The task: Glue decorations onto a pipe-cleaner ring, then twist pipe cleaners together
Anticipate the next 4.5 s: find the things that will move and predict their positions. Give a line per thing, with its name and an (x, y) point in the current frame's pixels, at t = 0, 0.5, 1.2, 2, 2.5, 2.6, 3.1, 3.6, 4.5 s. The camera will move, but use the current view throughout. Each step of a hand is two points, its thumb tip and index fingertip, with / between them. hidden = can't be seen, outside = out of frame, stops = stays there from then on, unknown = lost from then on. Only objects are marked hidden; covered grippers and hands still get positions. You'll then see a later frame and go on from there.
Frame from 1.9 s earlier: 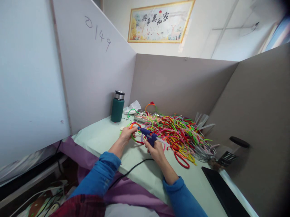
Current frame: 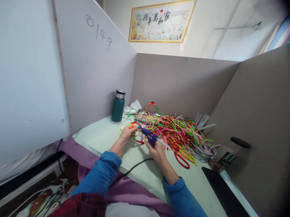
blue hot glue gun: (150, 136) (150, 134) (150, 136) (150, 135) (150, 135) (150, 135) (151, 136) (151, 136) (147, 144)
right hand: (146, 141)/(147, 144) (146, 140)/(147, 143) (146, 141)/(147, 142) (146, 140)/(147, 143) (146, 141)/(147, 142) (146, 141)/(147, 142) (146, 141)/(147, 143) (146, 141)/(148, 143) (146, 149)/(150, 144)

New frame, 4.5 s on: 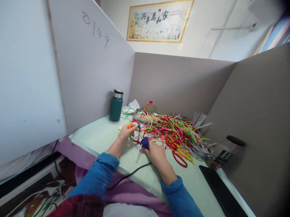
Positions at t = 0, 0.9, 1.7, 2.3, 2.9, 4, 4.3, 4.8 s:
blue hot glue gun: (145, 143) (142, 145) (142, 145) (142, 145) (142, 145) (144, 140) (154, 131) (162, 134)
multicolored pipe-cleaner ring with flowers: (135, 131) (136, 131) (140, 131) (140, 132) (139, 132) (125, 118) (125, 118) (133, 123)
left hand: (138, 127)/(137, 128) (140, 129)/(138, 130) (136, 123)/(134, 129) (136, 124)/(134, 131) (136, 124)/(133, 131) (119, 118)/(119, 118) (124, 119)/(124, 118) (132, 122)/(131, 124)
right hand: (144, 149)/(148, 144) (143, 130)/(142, 131) (149, 127)/(148, 127) (147, 128)/(147, 128) (145, 128)/(144, 128) (145, 146)/(146, 140) (153, 136)/(152, 138) (156, 135)/(157, 137)

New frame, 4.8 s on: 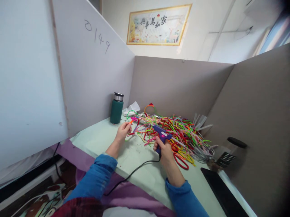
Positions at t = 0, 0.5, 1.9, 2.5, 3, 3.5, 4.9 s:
blue hot glue gun: (162, 136) (154, 138) (158, 136) (158, 136) (160, 136) (159, 136) (156, 138)
multicolored pipe-cleaner ring with flowers: (133, 125) (138, 127) (124, 131) stops
small green flower decoration: hidden hidden hidden hidden (146, 134) (149, 140) (141, 132)
left hand: (132, 124)/(131, 126) (136, 128)/(137, 126) (132, 135)/(132, 136) (141, 132)/(141, 133) (146, 133)/(144, 135) (149, 140)/(147, 143) (142, 131)/(141, 133)
right hand: (156, 137)/(157, 139) (148, 141)/(148, 144) (153, 137)/(153, 145) (153, 137)/(153, 145) (153, 137)/(153, 139) (151, 139)/(152, 139) (151, 139)/(150, 144)

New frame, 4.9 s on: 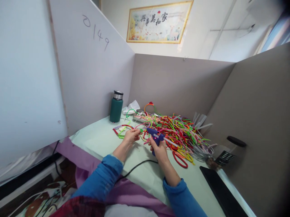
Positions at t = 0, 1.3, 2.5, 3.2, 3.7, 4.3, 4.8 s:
blue hot glue gun: (155, 136) (152, 138) (137, 150) stops
multicolored pipe-cleaner ring with flowers: (123, 131) (123, 131) (123, 131) (124, 130) (136, 127) (137, 128) (141, 132)
left hand: (142, 130)/(140, 131) (141, 130)/(139, 130) (143, 130)/(141, 131) (132, 134)/(129, 136) (139, 131)/(139, 132) stops
right hand: (151, 138)/(150, 143) (147, 141)/(147, 146) (143, 131)/(142, 132) (147, 133)/(146, 135) (144, 134)/(143, 135) (145, 133)/(144, 135) (144, 134)/(143, 132)

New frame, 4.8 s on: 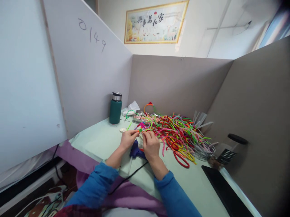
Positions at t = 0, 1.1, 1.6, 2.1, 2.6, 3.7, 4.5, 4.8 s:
small green flower decoration: (140, 130) (132, 124) (134, 127) (137, 128) (135, 127) (136, 127) (137, 127) (142, 123)
left hand: (139, 133)/(141, 132) (132, 126)/(133, 129) (134, 126)/(132, 131) (137, 129)/(134, 134) (135, 126)/(134, 132) (136, 127)/(134, 133) (136, 127)/(135, 132) (136, 126)/(137, 125)
right hand: (144, 135)/(142, 133) (149, 137)/(146, 134) (149, 133)/(148, 130) (149, 131)/(147, 137) (148, 133)/(147, 133) (149, 134)/(149, 128) (150, 134)/(150, 131) (155, 133)/(153, 133)

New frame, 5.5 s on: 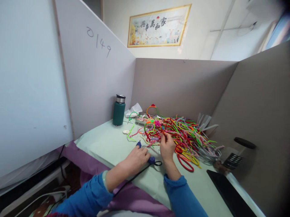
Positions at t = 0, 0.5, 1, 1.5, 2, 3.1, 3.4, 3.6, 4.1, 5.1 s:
blue hot glue gun: (143, 154) (126, 139) (121, 136) (118, 136) stops
multicolored pipe-cleaner ring with flowers: (153, 131) (153, 131) (153, 131) (152, 132) (151, 132) (150, 131) (151, 129) (152, 129) (153, 128) (147, 125)
small green flower decoration: (153, 122) (152, 122) (152, 122) (151, 122) (150, 122) (149, 121) (151, 119) (151, 119) (152, 119) (147, 114)
left hand: (146, 159)/(148, 158) (121, 145)/(128, 141) (116, 139)/(122, 138) (127, 133)/(132, 128) (127, 131)/(130, 125) (147, 136)/(145, 137) (149, 135)/(148, 137) (151, 139)/(148, 140) (150, 137)/(147, 138) (146, 133)/(144, 135)
right hand: (163, 134)/(161, 134) (163, 134)/(161, 134) (162, 134)/(161, 134) (162, 135)/(160, 135) (162, 135)/(160, 135) (160, 134)/(158, 134) (155, 135)/(154, 136) (155, 135)/(154, 137) (153, 135)/(152, 140) (156, 137)/(156, 142)

